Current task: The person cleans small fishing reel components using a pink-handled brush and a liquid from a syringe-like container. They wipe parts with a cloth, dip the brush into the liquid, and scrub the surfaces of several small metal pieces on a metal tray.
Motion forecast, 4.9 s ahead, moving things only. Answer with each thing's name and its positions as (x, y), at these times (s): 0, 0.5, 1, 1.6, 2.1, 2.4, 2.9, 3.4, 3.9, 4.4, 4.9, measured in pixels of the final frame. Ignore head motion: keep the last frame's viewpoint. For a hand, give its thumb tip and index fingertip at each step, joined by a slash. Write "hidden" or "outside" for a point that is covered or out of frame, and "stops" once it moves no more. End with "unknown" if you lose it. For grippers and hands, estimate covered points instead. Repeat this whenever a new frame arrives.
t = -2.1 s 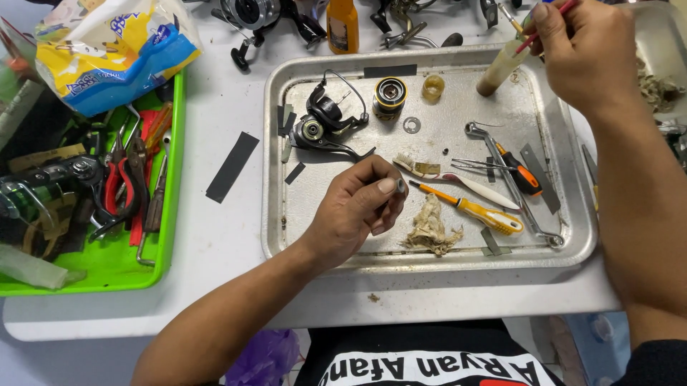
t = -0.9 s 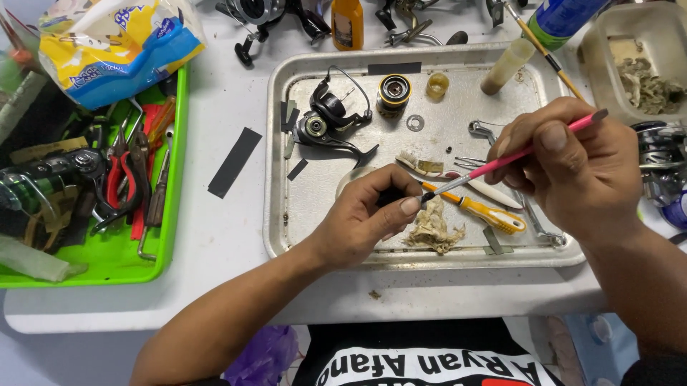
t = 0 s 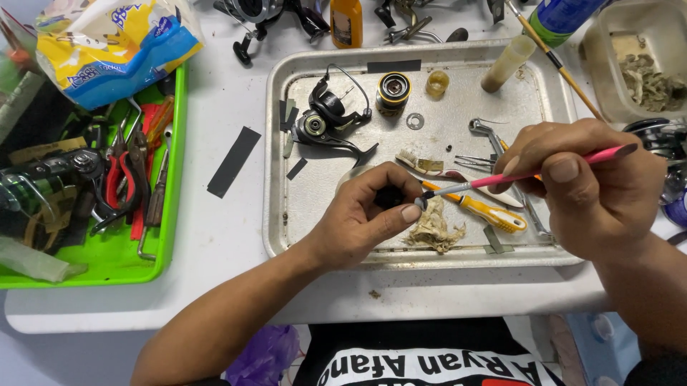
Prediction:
pink-handled paintbrush: (522, 175) (526, 189) (513, 224) (508, 228) (509, 224) (498, 233) (499, 224) (515, 208) (517, 217) (525, 220) (534, 226)
left hand: (418, 211)/(418, 202) (410, 207)/(417, 200) (410, 199)/(412, 201) (408, 194)/(413, 197) (407, 193)/(413, 201) (402, 189)/(410, 192) (406, 196)/(412, 196) (408, 201)/(410, 200) (406, 211)/(415, 207) (412, 217)/(420, 209) (415, 217)/(422, 205)
right hand: (558, 163)/(518, 166) (567, 185)/(518, 182) (538, 242)/(503, 214) (527, 251)/(498, 225) (528, 248)/(495, 214) (515, 258)/(484, 226) (523, 242)/(487, 214) (541, 210)/(505, 199) (542, 219)/(505, 208) (557, 223)/(513, 209) (566, 239)/(517, 216)

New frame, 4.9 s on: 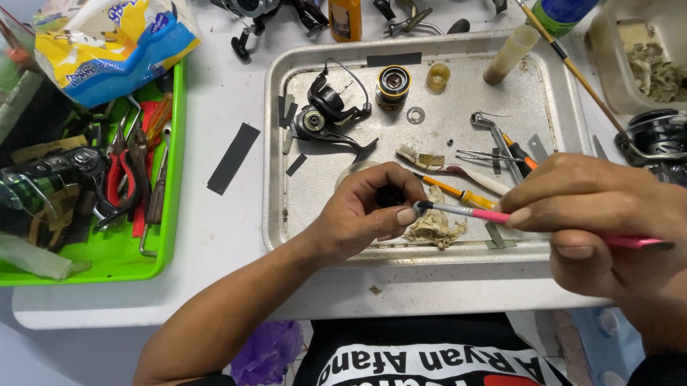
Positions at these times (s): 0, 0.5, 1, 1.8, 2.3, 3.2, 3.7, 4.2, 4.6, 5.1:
pink-handled paintbrush: (535, 223) (604, 18) (564, 21) (561, 24) (561, 24) (556, 87) (551, 149) (526, 159) (537, 163) (527, 185)
small cylindrical metal reel part: (418, 208) (414, 198) (408, 197) (409, 197) (409, 198) (408, 194) (411, 191) (416, 195) (414, 193) (412, 190)
left hand: (414, 214)/(421, 201) (407, 203)/(412, 194) (401, 198)/(405, 195) (402, 198)/(405, 195) (401, 197)/(405, 196) (400, 195)/(404, 194) (400, 193)/(409, 185) (406, 199)/(415, 190) (402, 197)/(416, 189) (400, 193)/(411, 185)
right hand: (567, 236)/(518, 213) outside/(600, 22) outside/(567, 44) outside/(546, 27) (557, 12)/(550, 20) unknown

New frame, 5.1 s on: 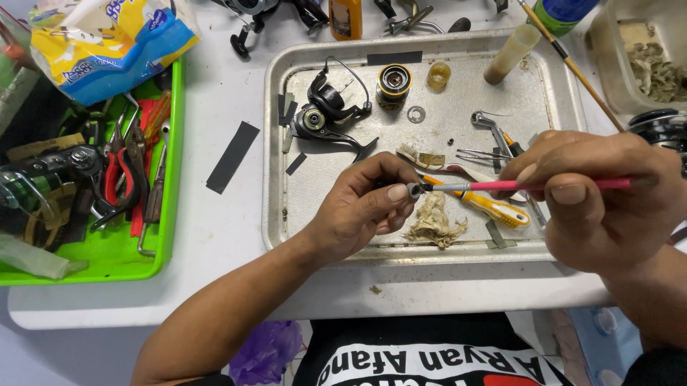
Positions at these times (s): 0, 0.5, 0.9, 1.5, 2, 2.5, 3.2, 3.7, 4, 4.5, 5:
pink-handled paintbrush: (530, 186) (526, 198) (518, 206) (509, 223) (509, 224) (516, 220) (520, 222) (505, 219) (503, 222) (505, 217) (523, 222)
right hand: (566, 177)/(537, 172) (563, 206)/(533, 187) (543, 226)/(529, 198) (534, 248)/(509, 211) (530, 250)/(506, 213) (545, 245)/(523, 208) (551, 246)/(522, 213) (529, 248)/(501, 212) (534, 253)/(502, 215) (532, 243)/(506, 206) (558, 240)/(520, 212)

